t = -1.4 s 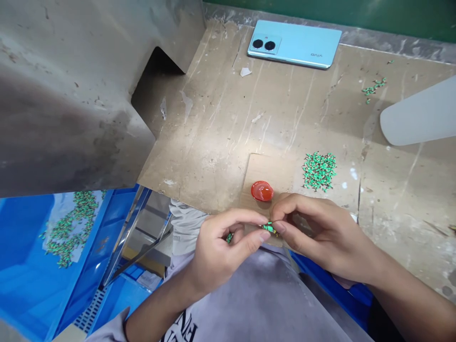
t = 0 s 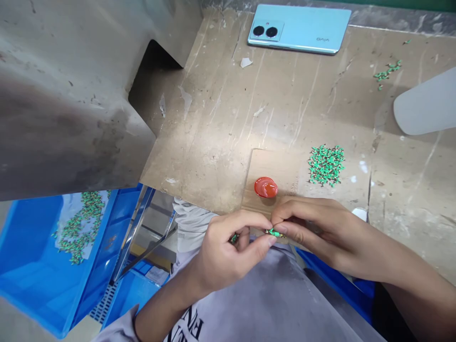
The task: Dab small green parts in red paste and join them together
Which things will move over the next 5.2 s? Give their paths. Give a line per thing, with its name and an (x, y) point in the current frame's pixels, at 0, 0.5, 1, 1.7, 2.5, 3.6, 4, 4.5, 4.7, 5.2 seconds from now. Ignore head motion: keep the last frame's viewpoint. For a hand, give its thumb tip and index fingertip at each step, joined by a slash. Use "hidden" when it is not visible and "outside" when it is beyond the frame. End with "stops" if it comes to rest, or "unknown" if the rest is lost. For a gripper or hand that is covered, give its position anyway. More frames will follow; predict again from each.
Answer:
green toy body piece: (274, 233) (277, 235) (274, 230) (274, 231) (271, 231) (274, 233) (274, 237) (274, 242) stops
left hand: (272, 239)/(271, 235) (277, 240)/(273, 236) (272, 236)/(269, 232) (273, 237)/(269, 236) (276, 243)/(274, 233) (265, 236)/(273, 231) (267, 242)/(271, 241) (275, 241)/(271, 253) (273, 237)/(276, 258) (278, 240)/(286, 273)
right hand: (278, 227)/(276, 238) (281, 228)/(278, 241) (281, 228)/(278, 239) (280, 234)/(278, 239) (286, 237)/(278, 242) (287, 239)/(280, 248) (297, 245)/(286, 253) (282, 245)/(279, 246) (283, 245)/(276, 249) (280, 242)/(272, 249)

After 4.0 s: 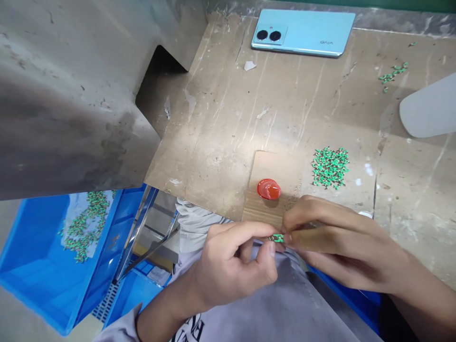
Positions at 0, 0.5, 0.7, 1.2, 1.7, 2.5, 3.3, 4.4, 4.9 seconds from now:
green toy body piece: hidden hidden hidden hidden hidden hidden (250, 235) hidden (261, 231)
left hand: (270, 244)/(274, 243) (278, 242)/(274, 255) (276, 238)/(279, 260) (282, 242)/(289, 275) (283, 237)/(286, 265) (284, 238)/(279, 263) (255, 235)/(260, 240) (292, 231)/(295, 236) (288, 233)/(287, 231)
right hand: (300, 248)/(289, 255) (285, 247)/(282, 248) (286, 247)/(279, 251) (283, 244)/(275, 251) (286, 240)/(280, 249) (288, 244)/(287, 256) outside (299, 232)/(293, 238) (301, 232)/(289, 235)

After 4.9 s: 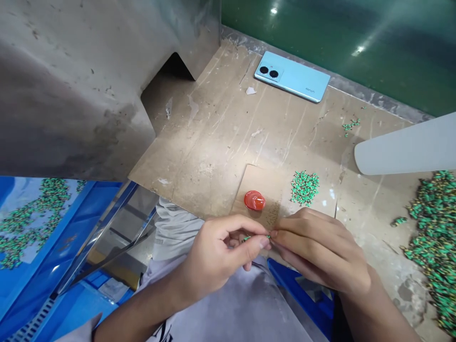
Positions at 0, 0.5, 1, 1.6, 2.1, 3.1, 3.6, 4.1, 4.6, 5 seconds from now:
green toy body piece: (245, 238) (234, 212) (240, 220) (244, 222) (238, 218) hidden hidden (260, 235) (253, 225) (262, 234)
tiny green peg part: (269, 237) (268, 203) (266, 198) (265, 200) (265, 201) (278, 196) (290, 204) (271, 232) (274, 228) (266, 232)
left hand: (269, 242)/(268, 240) (237, 213)/(243, 196) (244, 225)/(250, 220) (249, 226)/(245, 224) (244, 222)/(245, 209) (251, 240)/(263, 242) (255, 237)/(265, 238) (260, 239)/(267, 231) (259, 231)/(252, 214) (270, 242)/(264, 230)
right hand: (280, 241)/(270, 243) (277, 205)/(270, 210) (270, 200)/(270, 208) (269, 201)/(267, 208) (269, 202)/(268, 209) (282, 198)/(281, 203) (291, 208)/(294, 214) (272, 229)/(276, 240) (275, 226)/(281, 238) (266, 230)/(270, 240)

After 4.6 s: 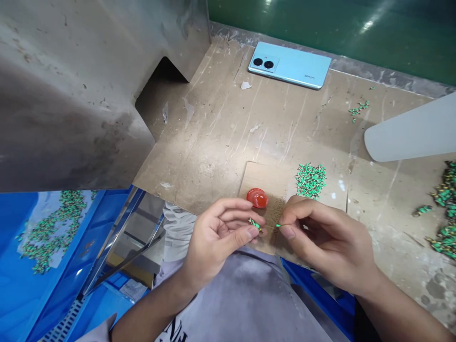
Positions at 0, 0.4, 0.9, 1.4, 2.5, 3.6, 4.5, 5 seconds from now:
green toy body piece: (255, 224) (264, 234) (264, 235) (267, 243) (262, 246) (262, 242) (263, 241) (267, 242)
tiny green peg part: (277, 226) (269, 231) (267, 232) (267, 240) hidden hidden hidden hidden
left hand: (261, 230)/(253, 213) (273, 241)/(266, 229) (277, 244)/(270, 235) (277, 245)/(268, 246) (272, 252)/(263, 243) (265, 247)/(266, 240) (263, 245)/(266, 243) (270, 249)/(274, 244)
right hand: (279, 224)/(285, 236) (269, 228)/(273, 239) (270, 232)/(273, 242) (270, 236)/(270, 248) (285, 258)/(269, 257) (275, 247)/(266, 249) (272, 246)/(270, 250) (278, 247)/(273, 255)

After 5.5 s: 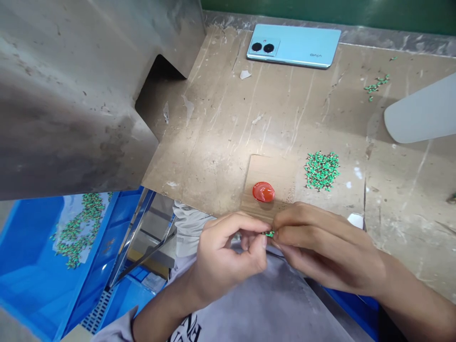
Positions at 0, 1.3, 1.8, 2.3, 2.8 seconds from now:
green toy body piece: (269, 234) (274, 249) (275, 251) (269, 249) (259, 235)
left hand: (262, 236)/(271, 236) (286, 264)/(245, 260) (283, 266)/(248, 265) (266, 247)/(237, 261) (251, 235)/(229, 245)
right hand: (283, 247)/(274, 248) (276, 254)/(274, 253) (276, 257)/(275, 260) (273, 256)/(274, 261) (447, 192)/(437, 187)

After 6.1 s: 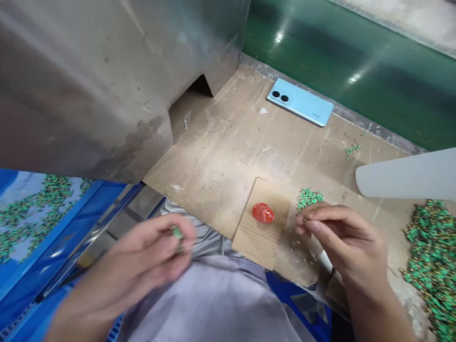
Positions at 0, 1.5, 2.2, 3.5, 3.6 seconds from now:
handful of green toy body pieces: (177, 234) (246, 235) (245, 237) (238, 232) (238, 233)
tiny green peg part: hidden hidden (271, 241) (275, 213) (275, 213)
left hand: (198, 237)/(197, 239) (277, 240)/(271, 241) (273, 242)/(266, 248) (252, 224)/(256, 235) (254, 225)/(258, 238)
right hand: (306, 223)/(308, 224) (281, 243)/(272, 242) (276, 241)/(275, 248) (279, 215)/(280, 219) (278, 215)/(279, 219)

